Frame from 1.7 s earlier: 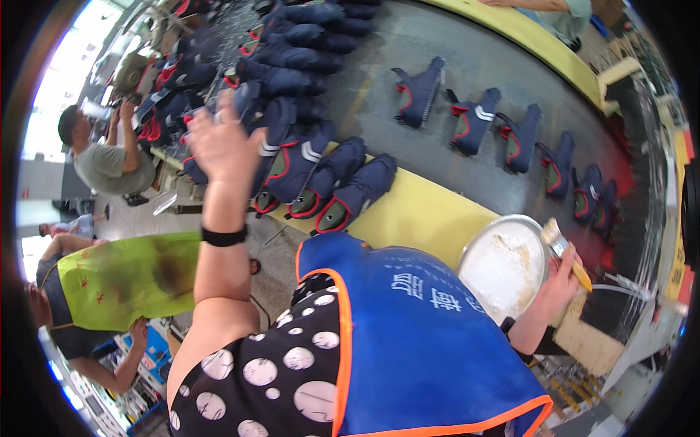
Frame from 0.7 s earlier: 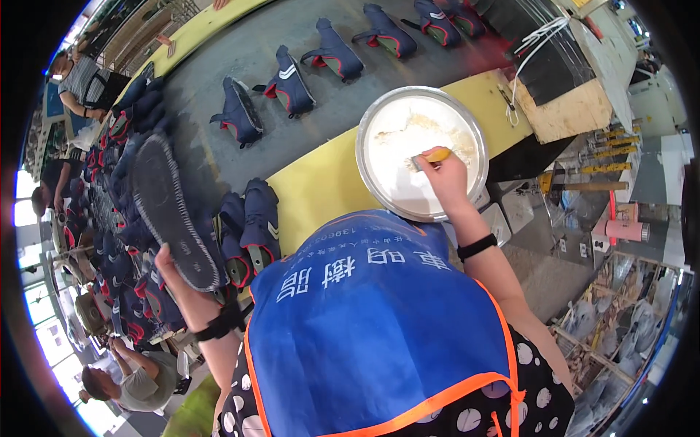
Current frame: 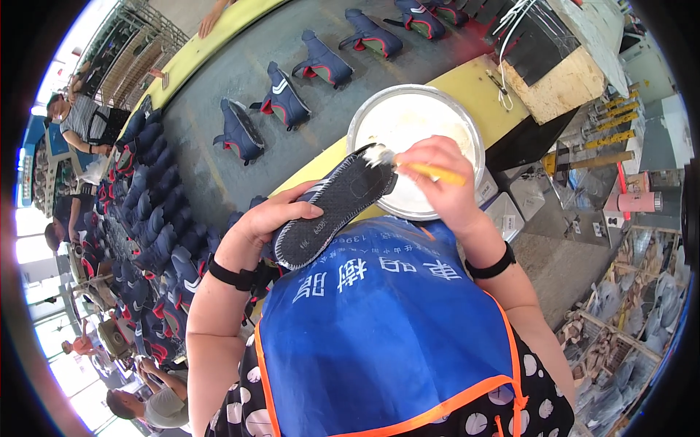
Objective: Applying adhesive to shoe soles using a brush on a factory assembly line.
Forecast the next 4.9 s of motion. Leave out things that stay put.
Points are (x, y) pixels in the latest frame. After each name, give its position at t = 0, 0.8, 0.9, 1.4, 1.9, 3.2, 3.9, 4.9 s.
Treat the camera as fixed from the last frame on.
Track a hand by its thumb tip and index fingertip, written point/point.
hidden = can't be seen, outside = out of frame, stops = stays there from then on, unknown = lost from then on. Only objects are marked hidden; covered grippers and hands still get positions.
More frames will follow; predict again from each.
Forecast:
yellow-handled brush: (416, 167) (419, 150) (423, 150) (419, 153) (418, 143) (468, 146) (470, 146) (420, 127)
navy shoe upper with red trim: (334, 205) (331, 214) (330, 213) (325, 201) (326, 197) (245, 169) (222, 150) (223, 145)
left hand: (318, 210)/(331, 190) (303, 221)/(330, 200) (301, 224)/(328, 198) (301, 224)/(320, 181) (306, 225)/(313, 169) (234, 172)/(246, 165) (233, 150)/(209, 150) (150, 254)/(148, 266)
right hand: (400, 171)/(402, 161) (404, 151)/(409, 149) (410, 146)/(416, 146) (399, 146)/(409, 154) (401, 138)/(414, 148) (461, 135)/(463, 139) (457, 136)/(462, 146) (410, 119)/(415, 123)

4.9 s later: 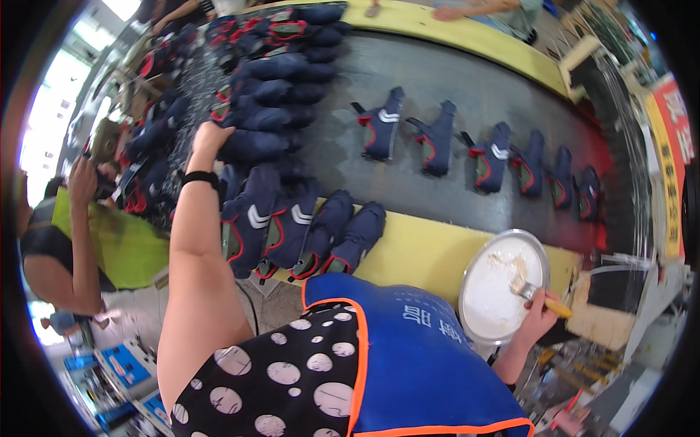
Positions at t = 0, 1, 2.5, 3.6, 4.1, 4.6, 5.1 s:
yellow-handled brush: (540, 298) (527, 323) (510, 334) (525, 310) (532, 308) (529, 313) (536, 307)
navy shoe upper with red trim: (252, 145) (404, 231) (443, 281) (443, 281) (453, 274) (462, 275) (456, 283)
left hand: (233, 129)/(217, 134) (403, 235)/(373, 216) (460, 296)/(464, 276) (438, 298)/(461, 264) (442, 295)/(469, 256) (451, 295)/(479, 254) (444, 300)/(470, 266)
right hand: (542, 289)/(540, 292) (525, 314)/(525, 318) (507, 327)/(512, 324) (523, 302)/(521, 309) (530, 299)/(526, 308) (529, 303)/(525, 314) (538, 301)/(538, 308)

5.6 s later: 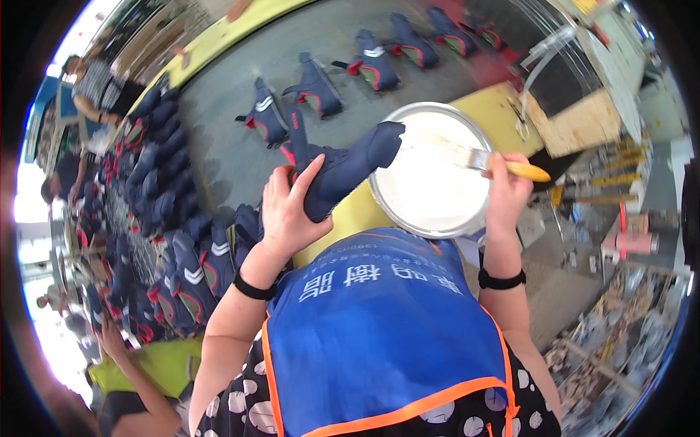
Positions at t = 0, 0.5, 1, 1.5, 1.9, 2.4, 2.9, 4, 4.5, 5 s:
yellow-handled brush: (501, 165) (507, 162) (481, 140) (475, 148) (464, 165) (426, 178) (457, 173) (433, 178) (445, 175) (420, 188)
navy shoe upper with red trim: (341, 169) (234, 151) (221, 139) (236, 133) stops
navy shoe upper with red trim: hidden (277, 235) (277, 235) (292, 227) (319, 219) (301, 210) (336, 209) (343, 215) (340, 212) (351, 192)
left hand: (322, 211)/(321, 156) (245, 152)/(227, 158) (250, 151)/(232, 147) (297, 248)/(278, 236) (311, 216)/(298, 185) (304, 227)/(281, 197) (325, 211)/(333, 194) (332, 217)/(345, 206) (326, 222)/(336, 193) (342, 207)/(343, 170)
right hand: (495, 154)/(499, 156) (506, 153)/(505, 158) (478, 130)/(478, 138) (471, 139)/(471, 143) (457, 159)/(460, 157) (415, 181)/(422, 180) (447, 171)/(453, 170) (423, 177)/(428, 173) (431, 166)/(439, 175) (406, 182)/(415, 190)

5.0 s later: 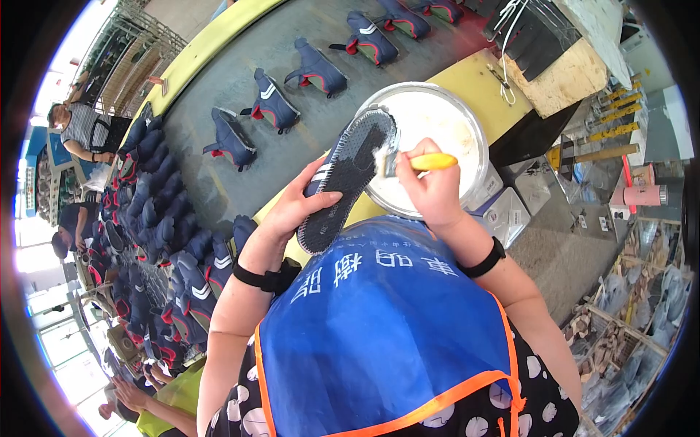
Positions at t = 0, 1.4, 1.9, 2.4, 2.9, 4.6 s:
yellow-handled brush: (413, 163) (471, 133) (466, 149) (400, 135) (424, 102) (451, 98)
navy shoe upper with red trim: (345, 180) (241, 188) (208, 169) (213, 162) stops
left hand: (338, 196)/(334, 160) (239, 189)/(243, 184) (220, 173)/(198, 177) (238, 171)/(219, 160) (256, 225)/(238, 212) (233, 286)/(221, 286)
right hand: (398, 159)/(409, 166) (462, 126)/(463, 128) (459, 146)/(462, 146) (391, 140)/(398, 134) (411, 107)/(419, 104) (443, 99)/(444, 94)

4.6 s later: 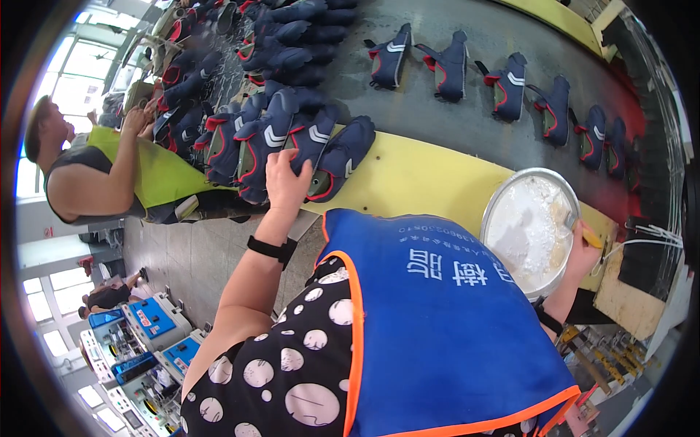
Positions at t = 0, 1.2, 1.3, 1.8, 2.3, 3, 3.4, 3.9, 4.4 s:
yellow-handled brush: (582, 229) (573, 260) (570, 272) (561, 241) (562, 253) (518, 232) (540, 240) (551, 247) (544, 247)
navy shoe upper with red trim: hidden (278, 43) (276, 38) (310, 43) (406, 175) (405, 162) (430, 186) (446, 186) (442, 196)
left hand: (305, 162)/(294, 151) (271, 63)/(260, 38) (270, 62)/(263, 37) (290, 43)/(275, 45) (395, 155)/(390, 159) (402, 158)/(408, 151) (419, 184)/(428, 145) (426, 180)/(442, 170) (423, 189)/(438, 172)
right hand: (579, 224)/(581, 221) (582, 259)/(575, 256) (577, 269)/(571, 268) (567, 238)/(562, 235) (567, 251)/(561, 244) (511, 226)/(516, 228) (534, 229)/(538, 231) (547, 235)/(548, 237) (540, 239)/(544, 240)

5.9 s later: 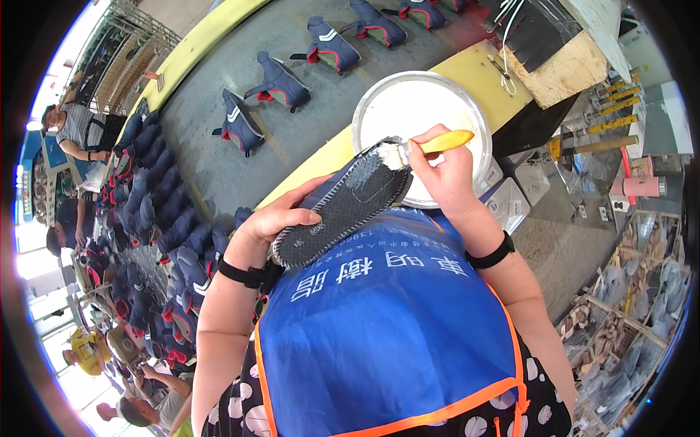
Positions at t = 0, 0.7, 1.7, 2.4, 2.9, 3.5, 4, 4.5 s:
yellow-handled brush: (429, 146) (440, 127) (427, 118) (459, 127) (478, 121) (493, 115) (475, 92) (403, 72)
navy shoe upper with red trim: (341, 204) (345, 197) (340, 172) (330, 163) (320, 151) (229, 167) (213, 153) (181, 180)
left hand: (316, 219)/(336, 183) (322, 221)/(335, 167) (326, 202)/(324, 146) (309, 193)/(319, 146) (321, 201)/(301, 142) (230, 165)/(218, 175) (231, 153)/(207, 163) (218, 277)/(190, 259)
right hand: (409, 147)/(416, 146) (421, 124)/(433, 131) (407, 114)/(421, 126) (427, 114)/(436, 118) (450, 110)/(456, 111) (491, 103)/(492, 111) (465, 82)/(471, 94) (398, 58)/(404, 67)

